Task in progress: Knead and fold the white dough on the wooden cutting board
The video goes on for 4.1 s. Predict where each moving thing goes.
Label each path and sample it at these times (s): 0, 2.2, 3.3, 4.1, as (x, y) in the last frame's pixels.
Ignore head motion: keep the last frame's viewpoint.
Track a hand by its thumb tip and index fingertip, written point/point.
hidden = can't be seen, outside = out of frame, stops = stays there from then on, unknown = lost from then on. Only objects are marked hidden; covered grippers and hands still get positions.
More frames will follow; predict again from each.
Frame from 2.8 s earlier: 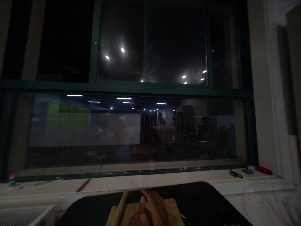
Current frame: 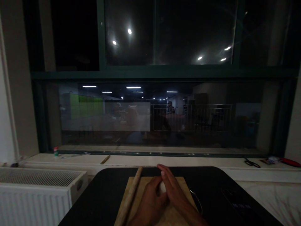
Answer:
white dough: (163, 187) (163, 197) (161, 194) (161, 200)
wooden rolling pin: (131, 196) (164, 204) (160, 184) (160, 184)
left hand: (170, 191)/(171, 178) (156, 189)/(157, 179) unknown
right hand: (164, 173)/(158, 166) (169, 181)/(169, 175) (168, 179)/(169, 185) (170, 184)/(173, 190)

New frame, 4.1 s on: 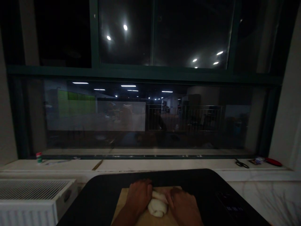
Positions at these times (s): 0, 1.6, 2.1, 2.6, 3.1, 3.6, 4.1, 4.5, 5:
white dough: (158, 207) (157, 210) (156, 205) (157, 199) (158, 198) (161, 200) (163, 209) (158, 203) (160, 198)
wooden rolling pin: (159, 196) (153, 216) (157, 200) (159, 190) (161, 187) (162, 198) (163, 224) (160, 220) (158, 206)
wooden cutting board: (158, 215) (158, 215) (158, 215) (158, 215) (158, 215) (155, 215) (156, 224) (152, 214) (153, 209)
left hand: (150, 183)/(152, 185) (142, 199)/(148, 193) (146, 182)/(145, 186) (151, 175)/(149, 177) (151, 173)/(151, 174) (153, 189)/(153, 182) (150, 219)/(155, 200) (149, 220)/(150, 198) (149, 193)/(151, 187)
right hand: (167, 190)/(170, 196) (167, 219)/(164, 203) (171, 191)/(171, 196) (173, 182)/(172, 185) (171, 173)/(172, 178) (175, 190)/(173, 186) (176, 225)/(173, 216) outside/(169, 214) (167, 203)/(166, 188)

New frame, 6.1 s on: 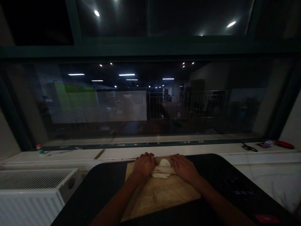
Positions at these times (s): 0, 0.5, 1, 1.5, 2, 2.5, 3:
white dough: (163, 169) (163, 169) (162, 177) (164, 197) (164, 188) (167, 190) (172, 192)
wooden rolling pin: (163, 170) (164, 178) (161, 194) (163, 204) (161, 188) (165, 189) (175, 199)
wooden cutting board: (160, 187) (157, 180) (158, 191) (167, 217) (160, 197) (158, 200) (158, 200)
left hand: (153, 157)/(154, 156) (153, 169)/(150, 157) (147, 196)/(149, 188) (145, 198)/(149, 189) (154, 174)/(153, 180) (158, 182)/(157, 175) (169, 194)/(155, 172)
right hand: (173, 160)/(170, 158) (175, 170)/(173, 169) (173, 194)/(178, 188) (178, 189)/(182, 189) (168, 164)/(168, 168) (171, 167)/(168, 170) (184, 186)/(177, 178)

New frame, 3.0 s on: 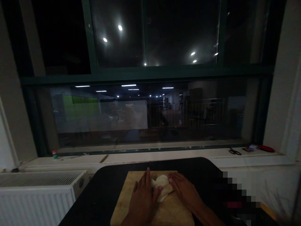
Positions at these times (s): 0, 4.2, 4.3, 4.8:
wooden rolling pin: (164, 191) (162, 175) stops
left hand: (159, 187)/(150, 171) (153, 159)/(151, 162) (153, 160)/(151, 162) (154, 164)/(152, 164)
right hand: (171, 181)/(167, 176) (172, 164)/(170, 167) (171, 162)/(169, 166) (172, 167)/(168, 168)

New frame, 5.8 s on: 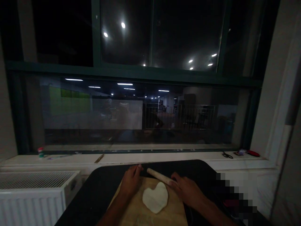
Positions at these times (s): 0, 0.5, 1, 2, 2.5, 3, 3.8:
white dough: (156, 198) (153, 200) (154, 194) (150, 184) (149, 179) (148, 180) (151, 181)
wooden rolling pin: (164, 179) (158, 203) (157, 194) (151, 189) (151, 176) (151, 173) (152, 187)
wooden cutting board: (147, 205) (147, 205) (144, 205) (141, 196) (144, 191) (146, 190) (143, 192)
left hand: (140, 165)/(143, 169) (146, 170)/(146, 180) (142, 171)/(148, 173) (140, 171)/(143, 169) (142, 161)/(139, 166) (142, 162)/(139, 166) (142, 178)/(143, 171)
right hand: (170, 183)/(171, 182) (166, 212)/(163, 200) (171, 192)/(167, 189) (162, 193)/(160, 189) (163, 164)/(163, 167) (161, 162)/(160, 164) (164, 185)/(161, 185)

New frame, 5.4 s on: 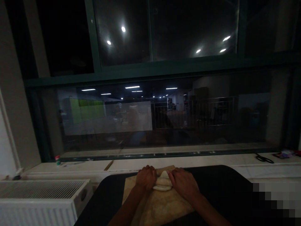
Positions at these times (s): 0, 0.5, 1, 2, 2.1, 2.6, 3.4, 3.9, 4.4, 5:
white dough: (163, 182) (161, 176) (162, 180) (164, 183) (163, 184) (163, 182) (162, 181) (164, 194) (167, 205) (166, 204)
wooden rolling pin: (163, 182) (163, 171) (165, 174) (166, 196) (165, 198) (164, 190) (161, 172) (163, 184) (165, 216) (168, 215)
wooden cutting board: (157, 197) (157, 198) (157, 198) (157, 198) (157, 198) (157, 198) (157, 198) (157, 198) (157, 198) (154, 210)
right hand: (170, 172)/(173, 177) (169, 163)/(171, 166) unknown

